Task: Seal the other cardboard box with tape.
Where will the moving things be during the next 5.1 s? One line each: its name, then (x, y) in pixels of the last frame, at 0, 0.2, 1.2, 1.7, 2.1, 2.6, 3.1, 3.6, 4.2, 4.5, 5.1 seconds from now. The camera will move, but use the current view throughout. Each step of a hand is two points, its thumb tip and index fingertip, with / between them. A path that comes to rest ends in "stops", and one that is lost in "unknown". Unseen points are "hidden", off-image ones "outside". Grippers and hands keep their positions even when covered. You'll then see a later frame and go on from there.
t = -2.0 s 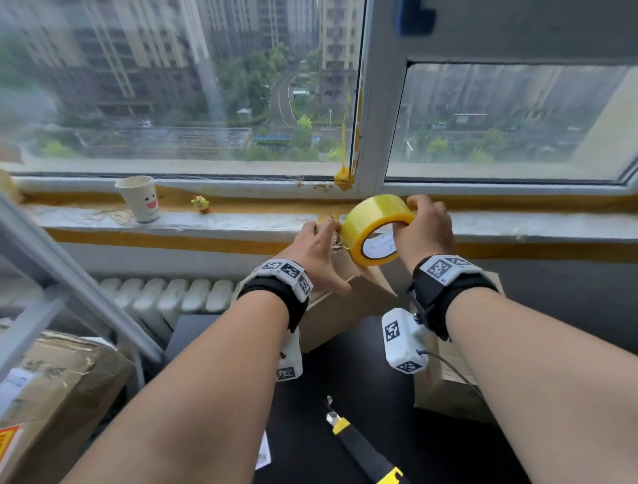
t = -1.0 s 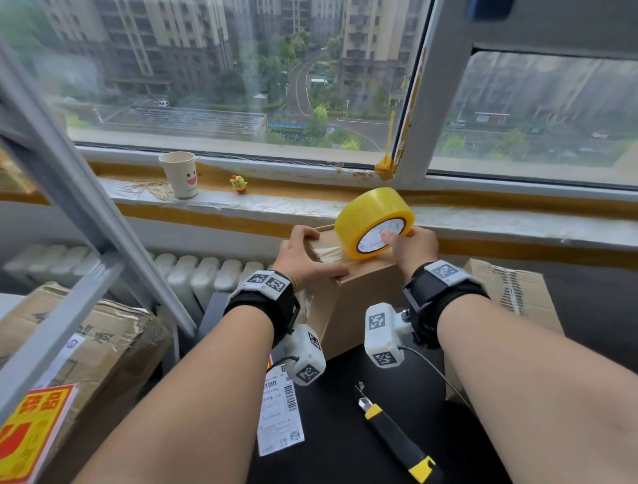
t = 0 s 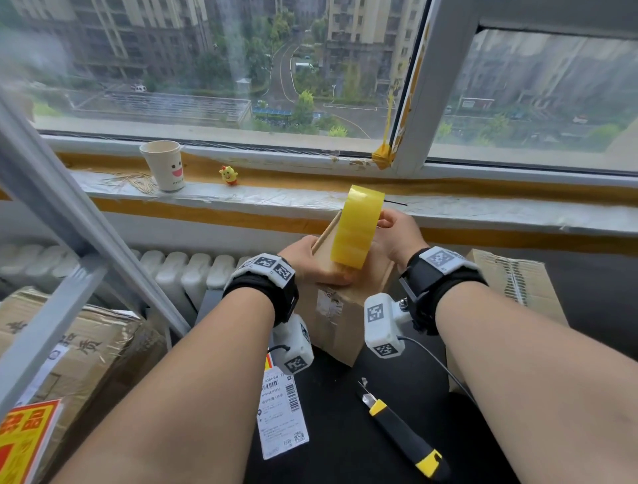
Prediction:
yellow tape roll: (358, 227) (357, 228) (354, 227) (350, 234) (351, 231) (355, 221) (353, 216) (353, 219) (354, 221) (338, 205) (343, 203)
black and yellow utility knife: (405, 435) (405, 435) (405, 435) (390, 427) (395, 422) (441, 362) (450, 337) (382, 299) (397, 306) (410, 307) (409, 366)
left hand: (359, 278)/(335, 252) (349, 284)/(336, 217) (348, 275)/(350, 260) (348, 284)/(349, 264) (348, 285)/(348, 265) (348, 248)/(348, 238) (349, 232)/(349, 227) (355, 242)/(352, 231) (350, 238)/(351, 224) (339, 219)/(337, 207) (344, 222)/(340, 209)
right hand: (356, 229)/(359, 221) (356, 228)/(362, 221) (393, 340)/(394, 336) (366, 414)/(385, 394) (379, 414)/(388, 403) (400, 345)/(406, 335) (417, 331)/(413, 320) (339, 280)/(357, 272) (362, 287)/(378, 278) (369, 273)/(391, 282) (394, 334)/(411, 338)

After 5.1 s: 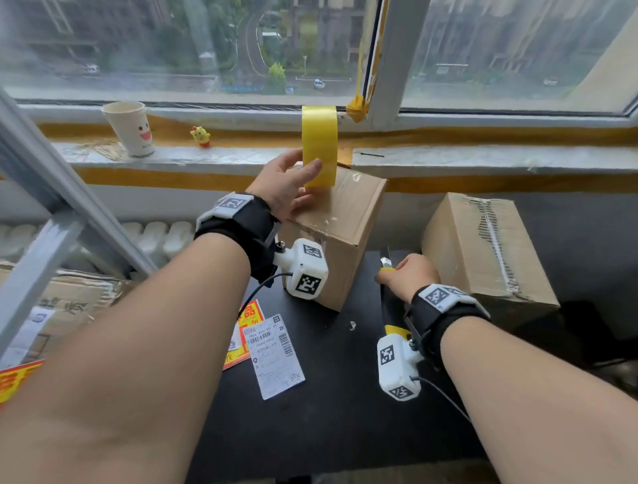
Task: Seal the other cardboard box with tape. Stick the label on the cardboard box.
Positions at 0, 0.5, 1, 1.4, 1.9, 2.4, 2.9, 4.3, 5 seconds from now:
yellow tape roll: (319, 146) (334, 155) (356, 166) (425, 229) (416, 336) (429, 356) (418, 356) stops
brown cardboard box: (334, 234) (334, 234) (334, 234) (334, 234) (334, 234) (334, 234) (336, 236) (316, 216) (323, 253)
black and yellow utility knife: (392, 301) (372, 340) (377, 349) stops
left hand: (321, 164)/(316, 155) (328, 199)/(330, 177) (346, 210)/(346, 179) (386, 250)/(406, 230) (385, 290)/(379, 288) (322, 218)/(287, 195) (299, 204)/(291, 222) (290, 188)/(267, 186) (270, 223)/(276, 250)
right hand: (377, 275)/(393, 278) (362, 317)/(380, 318) (394, 264)/(398, 261) (433, 236)/(432, 228) (448, 354)/(446, 356) (448, 369)/(453, 378) (415, 324)/(420, 332) (327, 193)/(355, 189) (350, 231)/(356, 222)

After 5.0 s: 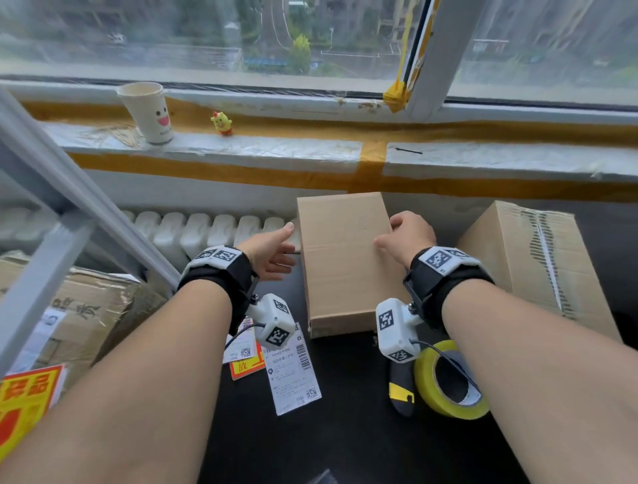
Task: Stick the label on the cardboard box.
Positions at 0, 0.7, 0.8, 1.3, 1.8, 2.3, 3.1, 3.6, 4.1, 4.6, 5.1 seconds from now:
red and yellow fragile sticker: (247, 359) (247, 359) (247, 359) (247, 359) (262, 325) (263, 258) (283, 252) (282, 241) (279, 224) (269, 215) (256, 218)
left hand: (292, 225)/(297, 253) (218, 329)/(222, 319) (219, 332)/(218, 318) (230, 335)/(209, 319) (229, 336)/(212, 321) (233, 270)/(246, 283) (273, 242)/(264, 225) (270, 204)/(259, 192) (265, 186)/(259, 176) (261, 181)/(255, 171) (257, 183)/(252, 174)
right hand: (380, 238)/(388, 228) (262, 294)/(260, 290) (268, 302)/(268, 298) (267, 318)/(272, 306) (279, 288)/(280, 288) (295, 223)/(286, 215) (322, 221)/(313, 209) (321, 211)/(317, 205) (317, 196)/(312, 190) (313, 190)/(307, 180) (302, 190)/(293, 178)

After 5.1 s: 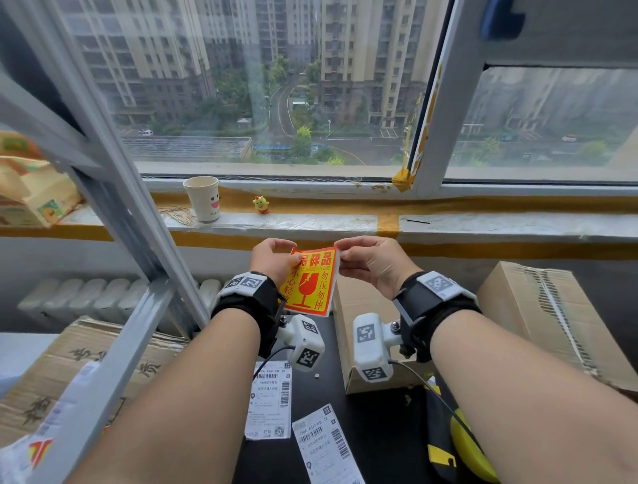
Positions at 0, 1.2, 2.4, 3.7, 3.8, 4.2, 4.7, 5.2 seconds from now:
cardboard box with torn taped seam: (553, 327) (553, 327) (553, 327) (553, 327) (553, 327) (553, 327) (520, 327) (526, 329)
red and yellow fragile sticker: (309, 280) (321, 312) (382, 299) (383, 301) (384, 301) (405, 291) stops
red and yellow fragile sticker: hidden (310, 269) (321, 267) (327, 270) (326, 269) (343, 242) (424, 270) (444, 277)
left hand: (300, 252)/(295, 245) (313, 285)/(308, 283) (360, 296)/(321, 274) (375, 318)/(330, 285) (375, 322)/(328, 285) (334, 239)/(337, 219) (403, 267)/(408, 247) (427, 271)/(432, 254)
right hand: (341, 257)/(334, 248) (321, 276)/(320, 276) (389, 290)/(394, 276) (393, 313)/(401, 278) (404, 305)/(405, 278) (463, 288)/(459, 277) (506, 306)/(561, 286) (518, 317)/(565, 290)

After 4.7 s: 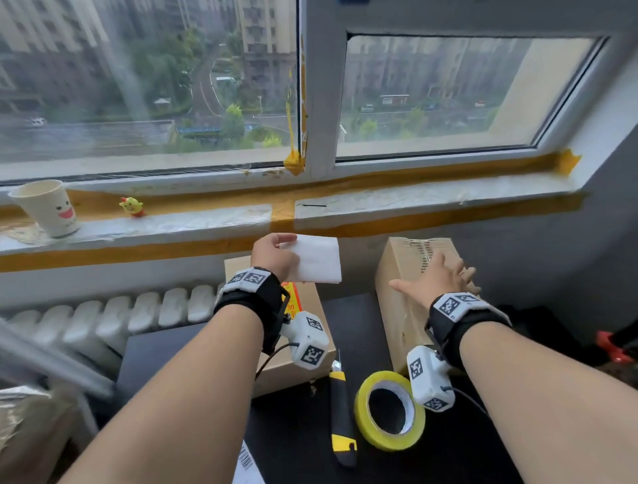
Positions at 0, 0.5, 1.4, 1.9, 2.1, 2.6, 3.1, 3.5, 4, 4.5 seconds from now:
red and yellow fragile sticker: (312, 258) (335, 262) (364, 267) (363, 254) (355, 236) (360, 222) (370, 261) (357, 249) (274, 222) (250, 263)
white sticker backing paper: hidden hidden hidden hidden hidden hidden hidden (329, 260) (186, 287) (198, 350)
left hand: (290, 259)/(295, 237) (318, 259)/(323, 240) (352, 271)/(342, 236) (346, 257)/(352, 243) (337, 242)/(332, 231) (339, 239)/(340, 243) (351, 242)/(353, 243) (302, 245)/(307, 246) (144, 298)/(159, 297) (168, 366)/(180, 367)
right hand: (392, 282)/(439, 255) (404, 290)/(445, 258) (445, 287)/(443, 278) (401, 212)/(391, 241) (379, 242)/(376, 241) (380, 234)/(377, 228) (348, 232)/(351, 236) (364, 223)/(365, 227) (292, 213)/(290, 223) (268, 264)/(272, 249)

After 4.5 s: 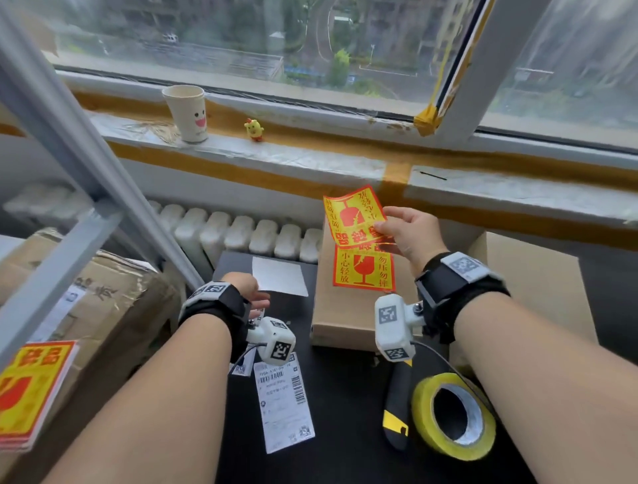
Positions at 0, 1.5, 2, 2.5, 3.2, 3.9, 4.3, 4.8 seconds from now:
red and yellow fragile sticker: (355, 218) (494, 209) (524, 246) (572, 271) (562, 299) (557, 301) (553, 301) (551, 301)
left hand: (253, 288)/(263, 293) (450, 207)/(447, 199) (488, 212)/(485, 214) (512, 269)/(507, 262) (520, 287)/(503, 285) (512, 287)/(500, 269) (511, 306)/(509, 262) (423, 235)/(425, 222)
right hand: (374, 225)/(381, 211) (498, 214)/(520, 203) (507, 221)/(513, 227) (581, 282)/(591, 277) (578, 298)/(568, 298) (551, 310)/(556, 293) (544, 314)/(562, 277) (546, 267)/(527, 252)

